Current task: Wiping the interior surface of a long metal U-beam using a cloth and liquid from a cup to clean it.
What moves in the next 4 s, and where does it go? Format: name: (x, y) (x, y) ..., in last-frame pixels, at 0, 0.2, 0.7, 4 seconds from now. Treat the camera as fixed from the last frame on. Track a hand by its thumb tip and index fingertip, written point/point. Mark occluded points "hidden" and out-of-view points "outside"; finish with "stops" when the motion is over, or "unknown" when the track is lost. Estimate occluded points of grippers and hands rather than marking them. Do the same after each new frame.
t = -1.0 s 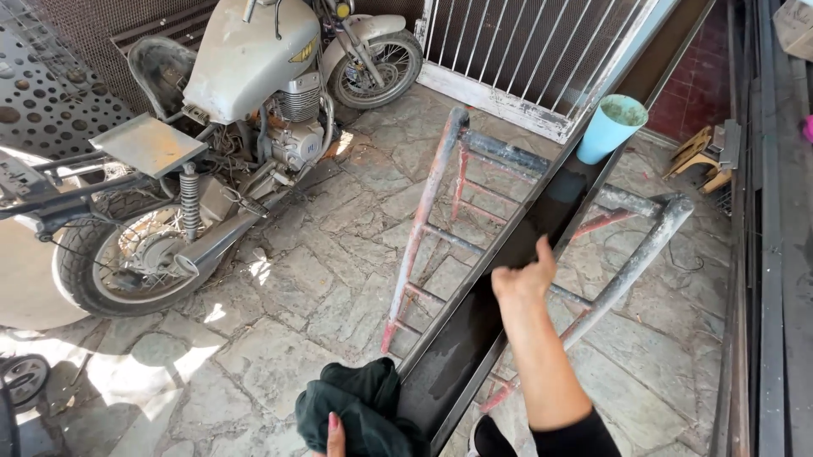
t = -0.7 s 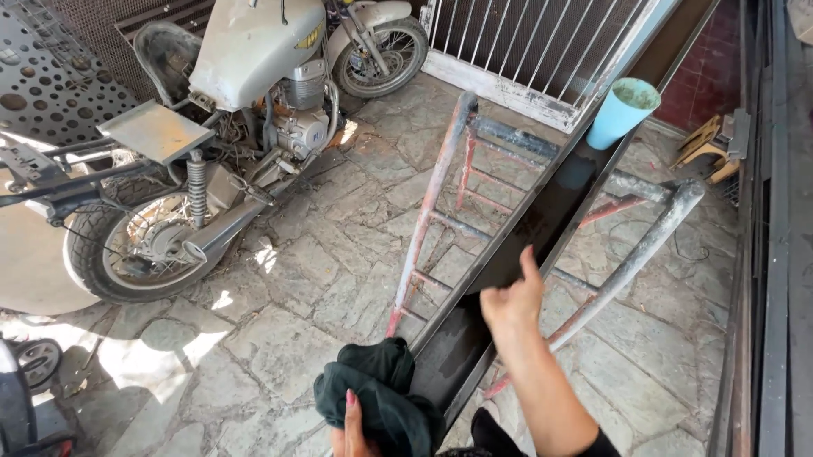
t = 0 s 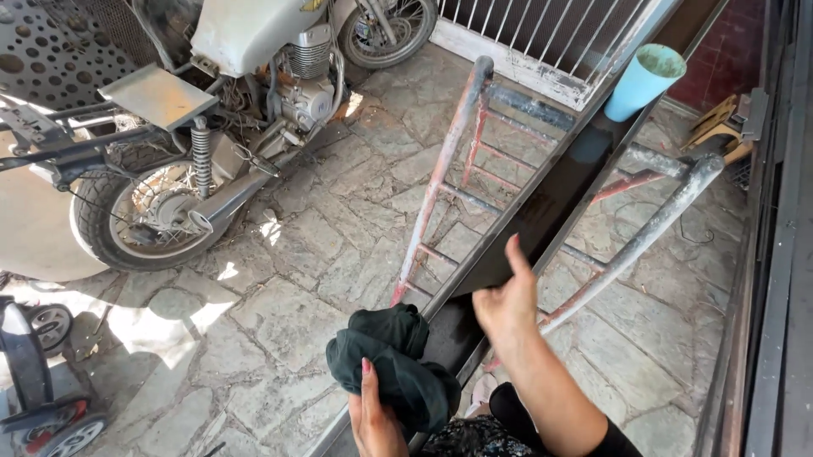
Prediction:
dark green cloth: (391, 363) (388, 367) (378, 371) (357, 368)
left hand: (379, 383)/(363, 362) (361, 374)/(355, 365) (350, 376)/(341, 367) (374, 385)/(330, 389)
right hand: (505, 238)/(506, 252) (478, 274)/(480, 282) (480, 274)/(445, 290) (602, 112)/(569, 119)

